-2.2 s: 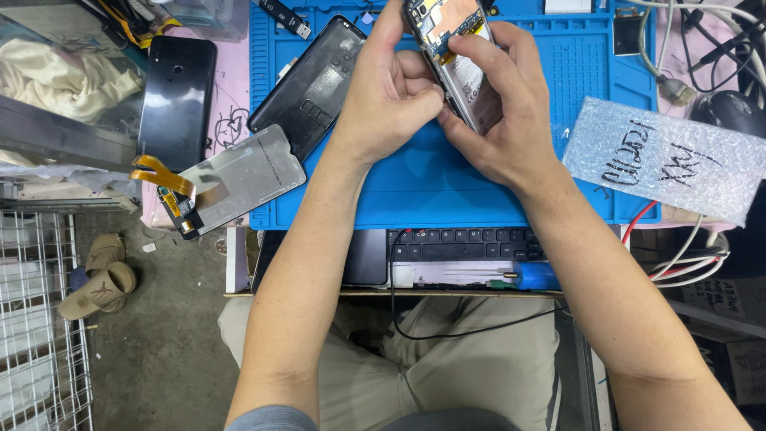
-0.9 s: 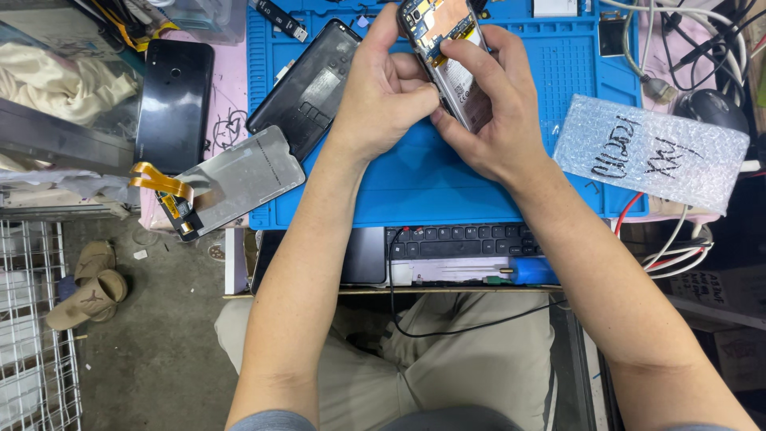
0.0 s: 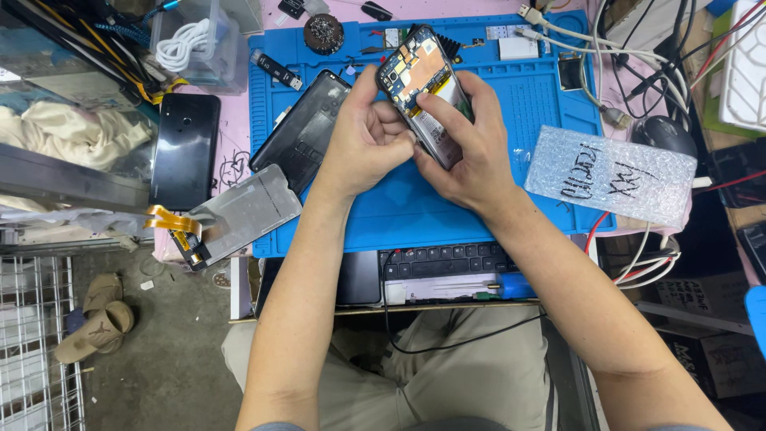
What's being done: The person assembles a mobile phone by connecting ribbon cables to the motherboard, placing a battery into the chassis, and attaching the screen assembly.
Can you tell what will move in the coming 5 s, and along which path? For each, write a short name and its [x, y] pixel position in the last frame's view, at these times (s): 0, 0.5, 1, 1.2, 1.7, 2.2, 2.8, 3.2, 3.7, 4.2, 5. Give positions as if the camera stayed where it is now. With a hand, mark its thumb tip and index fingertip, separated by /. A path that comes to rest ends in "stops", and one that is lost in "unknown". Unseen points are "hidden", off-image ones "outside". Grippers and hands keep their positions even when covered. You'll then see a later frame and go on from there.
Realme smartphone with exposed battery and motherboard: [430, 102] [430, 98] [430, 97] [430, 97] [430, 95] [429, 96] [429, 97] [436, 83] [503, 83] [451, 99] [441, 102]
left hand: [412, 135]/[406, 68] [415, 136]/[403, 66] [413, 136]/[394, 55] [412, 136]/[386, 54] [413, 135]/[392, 56] [413, 133]/[393, 55] [410, 137]/[404, 65] [412, 131]/[414, 83] [382, 111]/[394, 74] [431, 115]/[430, 121] [426, 111]/[422, 114]
right hand: [414, 147]/[423, 96] [415, 148]/[422, 96] [416, 151]/[422, 98] [415, 150]/[421, 97] [414, 149]/[421, 97] [413, 149]/[420, 98] [414, 148]/[421, 97] [419, 143]/[435, 95] [563, 92]/[485, 65] [510, 112]/[445, 102] [493, 96]/[440, 61]

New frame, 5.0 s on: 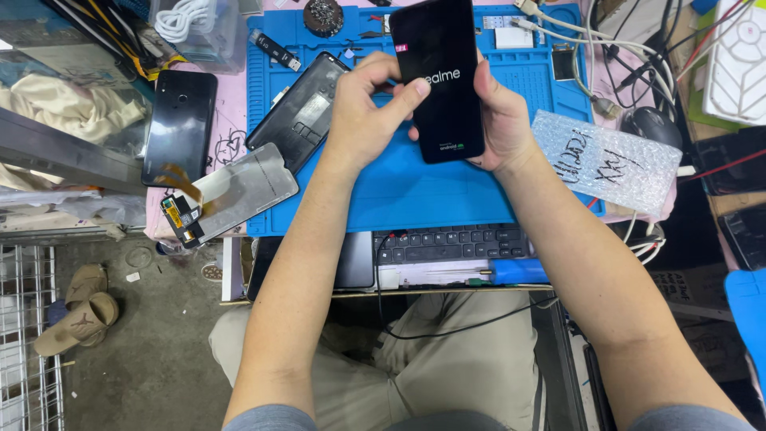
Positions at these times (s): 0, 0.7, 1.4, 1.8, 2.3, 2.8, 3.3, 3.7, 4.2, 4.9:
Realme smartphone with exposed battery and motherboard: [440, 78] [460, 61] [447, 75] [447, 83] [457, 80] [449, 79] stops
left hand: [427, 86]/[422, 91] [477, 165]/[473, 168] [289, 221]/[289, 198] [300, 209]/[302, 192] [371, 293]/[374, 287] [383, 323]/[387, 318] [406, 311]/[410, 300] stops
right hand: [490, 69]/[440, 40] [511, 42]/[436, 40] [496, 57]/[432, 56] [498, 61]/[430, 65] [507, 59]/[435, 64] [499, 55]/[430, 62] [503, 60]/[435, 64] [501, 59]/[434, 62] stops

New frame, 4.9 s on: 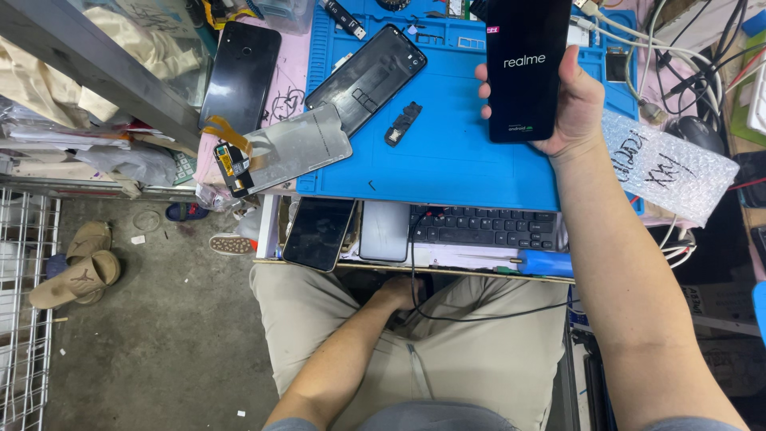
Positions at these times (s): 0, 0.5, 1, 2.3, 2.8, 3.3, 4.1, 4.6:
Realme smartphone with exposed battery and motherboard: [525, 63] [524, 61] [504, 60] [484, 69] [516, 62] [517, 61] stops
left hand: [418, 297]/[422, 287] [410, 317]/[404, 319] [515, 94]/[499, 76] [485, 89]/[475, 87] [489, 96]/[494, 56] [472, 81]/[475, 46] [480, 90]/[482, 45] [480, 88]/[483, 47]
right hand: [580, 46]/[506, 48] [550, 70]/[540, 41] [481, 100]/[504, 63] [467, 115]/[494, 54] [537, 87]/[507, 57] [567, 47]/[502, 50] stops

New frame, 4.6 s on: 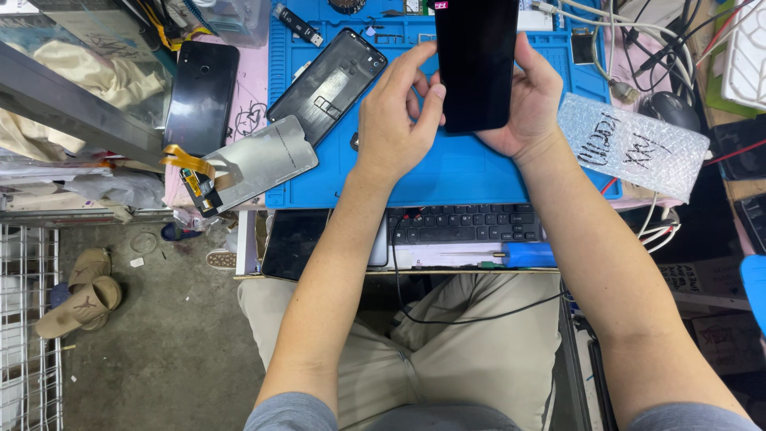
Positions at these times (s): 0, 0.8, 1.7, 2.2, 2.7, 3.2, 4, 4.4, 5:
Realme smartphone with exposed battery and motherboard: [476, 51] [461, 62] [459, 70] [458, 68] [457, 63] [458, 67] [422, 50] [414, 42] [421, 47]
left hand: [439, 86]/[434, 44] [458, 97]/[412, 26] [452, 95]/[423, 29] [450, 94]/[421, 29] [484, 140]/[429, 23] [479, 133]/[433, 20] [426, 76]/[418, 36] [418, 68]/[405, 27] [447, 104]/[407, 31]
right hand: [526, 34]/[461, 45] [513, 51]/[454, 51] [500, 116]/[448, 91] [503, 106]/[445, 80] [485, 96]/[450, 37] [482, 81]/[453, 30] [469, 78]/[472, 32] [461, 86]/[451, 68] [458, 101]/[459, 81]

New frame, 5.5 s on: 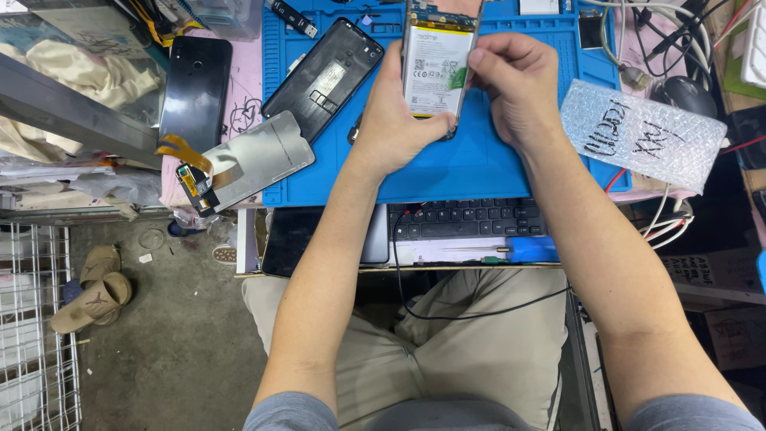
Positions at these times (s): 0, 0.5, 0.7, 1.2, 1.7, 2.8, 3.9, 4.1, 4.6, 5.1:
Realme smartphone with exposed battery and motherboard: [439, 54] [464, 64] [457, 60] [453, 60] [446, 60] [426, 43] [415, 35] [415, 34] [430, 44] [462, 63]
left hand: [453, 116]/[428, 48] [460, 126]/[445, 57] [462, 125]/[447, 55] [457, 126]/[442, 63] [454, 125]/[436, 61] [447, 106]/[421, 43] [444, 95]/[404, 29] [444, 94]/[404, 30] [454, 104]/[421, 40] [468, 128]/[450, 58]
right hand: [473, 59]/[472, 52] [510, 30]/[505, 28] [508, 29]/[508, 34] [505, 22]/[496, 40] [492, 33]/[484, 30] [463, 77]/[460, 36] [458, 90]/[452, 44] [458, 89]/[452, 44] [464, 76]/[462, 48] [500, 52]/[515, 1]

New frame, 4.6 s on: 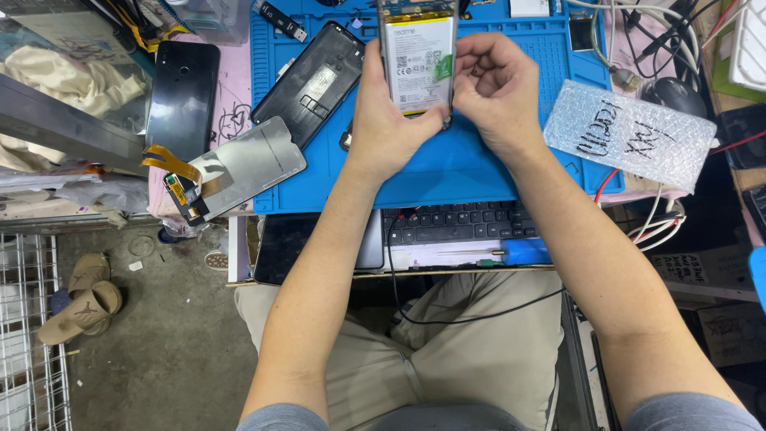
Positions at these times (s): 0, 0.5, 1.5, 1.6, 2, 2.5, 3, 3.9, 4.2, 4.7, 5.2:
Realme smartphone with exposed battery and motherboard: [420, 48] [452, 67] [465, 72] [466, 72] [469, 74] [468, 75] [467, 73] [426, 48] [445, 49] [484, 37] [467, 40]
left hand: [445, 108]/[410, 44] [459, 132]/[440, 62] [457, 138]/[445, 66] [458, 138]/[444, 66] [458, 143]/[448, 71] [461, 144]/[448, 68] [462, 143]/[449, 65] [447, 110]/[418, 42] [426, 81]/[426, 25] [437, 89]/[423, 36] [428, 89]/[432, 56]
right hand: [455, 80]/[452, 52] [490, 56]/[504, 5] [515, 42]/[521, 26] [522, 38]/[525, 30] [534, 34]/[533, 28] [527, 29]/[530, 28] [528, 31]/[528, 21] [469, 51]/[486, 21] [446, 90]/[455, 29] [520, 26]/[464, 23] [474, 57]/[465, 28]

